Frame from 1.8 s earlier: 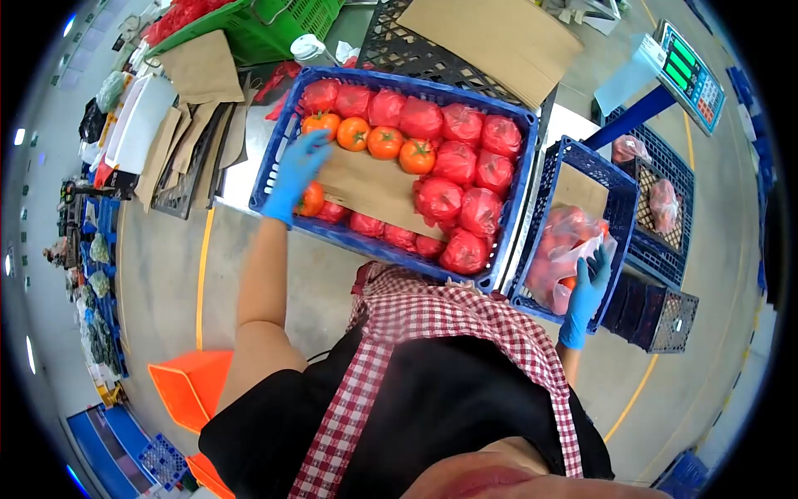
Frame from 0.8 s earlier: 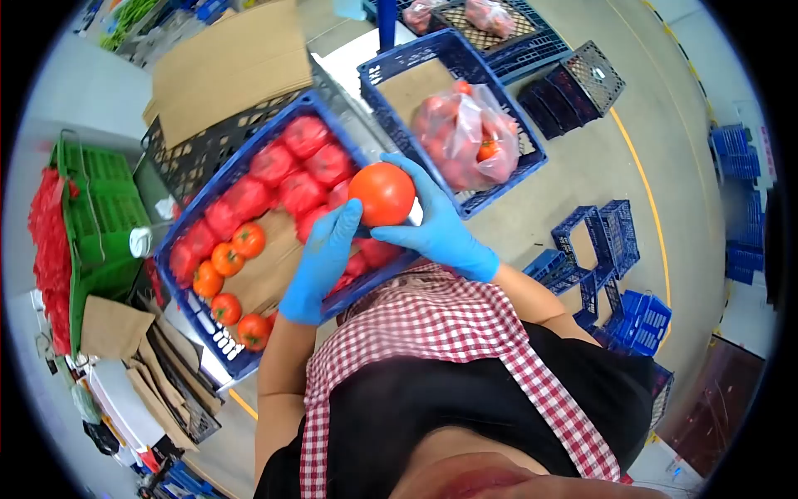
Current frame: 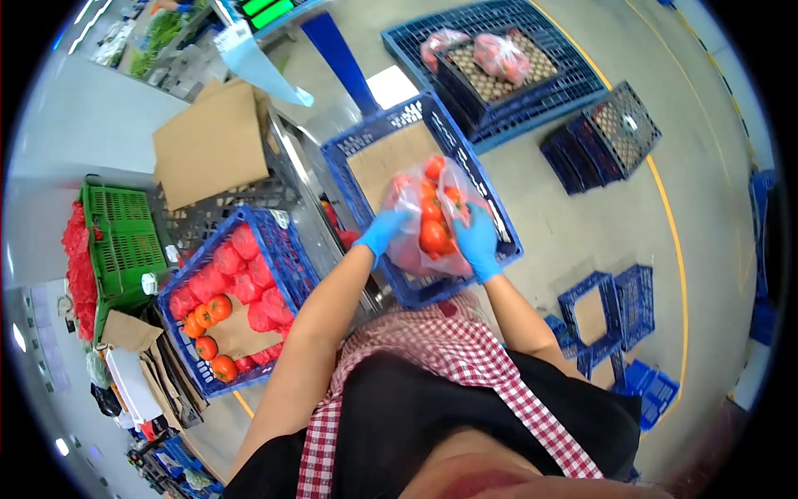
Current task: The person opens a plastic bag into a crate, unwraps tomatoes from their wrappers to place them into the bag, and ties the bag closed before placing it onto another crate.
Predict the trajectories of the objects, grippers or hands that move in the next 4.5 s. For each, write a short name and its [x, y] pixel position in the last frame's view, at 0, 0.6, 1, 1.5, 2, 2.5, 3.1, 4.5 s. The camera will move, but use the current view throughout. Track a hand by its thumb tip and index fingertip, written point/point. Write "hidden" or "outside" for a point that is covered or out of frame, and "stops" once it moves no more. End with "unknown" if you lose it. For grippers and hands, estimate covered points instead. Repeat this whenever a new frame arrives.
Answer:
light blue label backing strip: [256, 64] [256, 64] [256, 64] [256, 64] [256, 64] [256, 64] [256, 64] [281, 68]
left hand: [413, 213]/[410, 216] [393, 195]/[404, 192] [365, 207]/[370, 221] [432, 199]/[443, 190] [433, 202]/[434, 219] [450, 238]/[445, 247] [449, 222]/[455, 212] [240, 44]/[241, 54]
right hand: [454, 220]/[468, 205] [472, 195]/[461, 194] [484, 259]/[465, 260] [435, 223]/[426, 207] [458, 210]/[460, 217] [478, 202]/[478, 206] [446, 223]/[438, 220] [352, 101]/[346, 95]

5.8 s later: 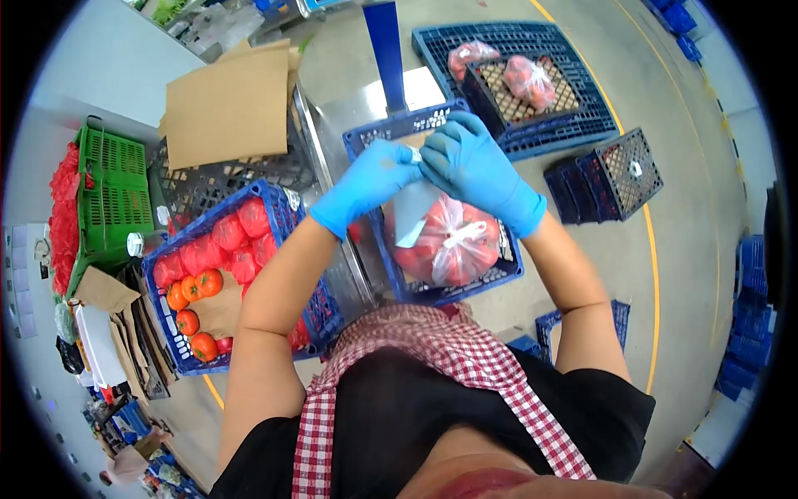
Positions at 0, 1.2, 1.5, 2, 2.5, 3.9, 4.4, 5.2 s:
clear plastic bag of tomatoes: [446, 237] [435, 233] [438, 232] [437, 237] [441, 231] [440, 235] [511, 173] [610, 74]
light blue label backing strip: [411, 203] [294, 193] [290, 193] [288, 185] [287, 185] [289, 192] [297, 193] [523, 195]
small white label sticker: [416, 156] [409, 209] [409, 209] [394, 221] [375, 231] [418, 207] [545, 114] [611, 45]
left hand: [421, 173]/[429, 169] [279, 202]/[281, 190] [279, 203]/[280, 190] [280, 202]/[279, 190] [277, 204]/[278, 191] [286, 198]/[282, 192] [284, 201]/[284, 193] [511, 167]/[498, 178]
right hand: [431, 164]/[438, 158] [448, 245]/[463, 226] [451, 246]/[462, 237] [407, 232]/[410, 204] [467, 251]/[474, 248] [440, 221]/[450, 229] [608, 127]/[605, 131] [627, 54]/[628, 58]

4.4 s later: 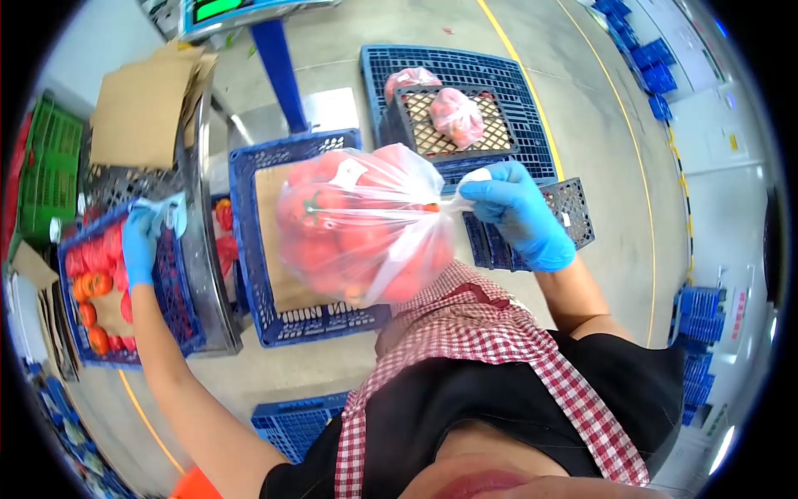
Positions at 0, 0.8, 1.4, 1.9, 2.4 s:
clear plastic bag of tomatoes: [364, 225] [552, 122] [506, 110] [504, 118] [504, 118]
light blue label backing strip: [170, 213] [379, 244] [358, 243] [457, 145] [440, 299]
small white label sticker: [349, 172] [559, 88] [507, 91] hidden hidden
left hand: [152, 223]/[153, 214] [341, 224]/[330, 233] [353, 229]/[339, 247] [475, 151]/[467, 154] [454, 323]/[446, 316]
right hand: [466, 188]/[460, 194] [578, 101]/[578, 105] [528, 103]/[528, 104] [533, 182]/[533, 184] [450, 275]/[440, 289]

